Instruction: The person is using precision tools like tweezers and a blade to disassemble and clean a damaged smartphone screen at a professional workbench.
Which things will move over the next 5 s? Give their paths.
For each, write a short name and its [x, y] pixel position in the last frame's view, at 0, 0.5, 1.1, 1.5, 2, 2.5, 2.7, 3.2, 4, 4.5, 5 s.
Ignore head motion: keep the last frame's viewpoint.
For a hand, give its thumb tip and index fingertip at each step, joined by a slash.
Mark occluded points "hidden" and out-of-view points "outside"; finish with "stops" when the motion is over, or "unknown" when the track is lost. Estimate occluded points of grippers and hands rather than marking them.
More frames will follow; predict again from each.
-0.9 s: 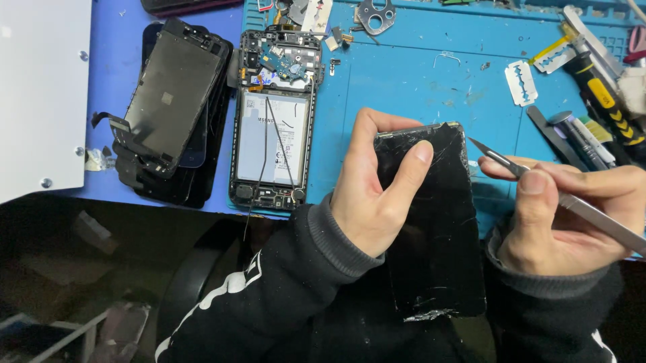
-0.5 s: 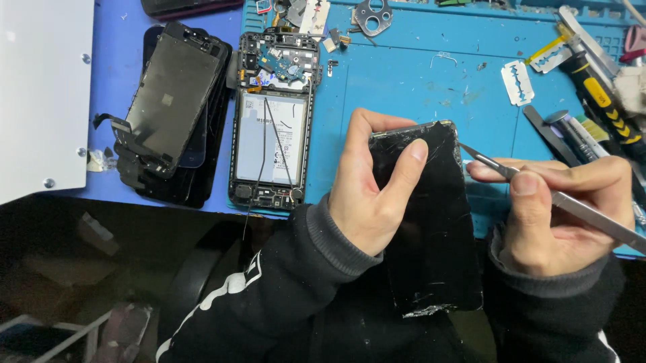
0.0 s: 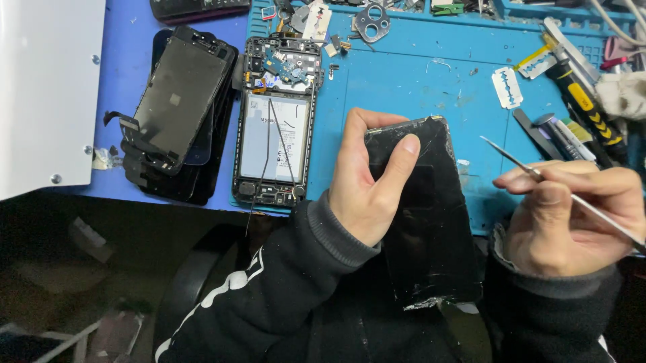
cracked black phone screen: [424, 213] [420, 213] [421, 217] [420, 221] [425, 221] [425, 220] [426, 223] [425, 219] [429, 233] [444, 225] [446, 225]
silver metal scalpel: [569, 195] [538, 216] [541, 212] [562, 190] [505, 169] [521, 170] [516, 166] [516, 164] [510, 163] [517, 153] [520, 154]
left hand: [415, 142]/[402, 126] [413, 143]/[401, 127] [422, 150]/[408, 133] [427, 157]/[414, 137] [438, 167]/[420, 151] [439, 166]/[423, 150] [440, 169]/[426, 146] [442, 168]/[425, 148] [440, 170]/[431, 148] [439, 182]/[434, 153] [441, 179]/[436, 154]
right hand: [559, 184]/[566, 187] [513, 194]/[526, 201] [519, 191]/[528, 199] [529, 171]/[539, 182] [473, 173]/[476, 165] [486, 169]/[481, 166] [481, 165]/[480, 159] [487, 157]/[489, 154] [476, 160]/[476, 164] [496, 147]/[493, 158] [499, 147]/[495, 158]

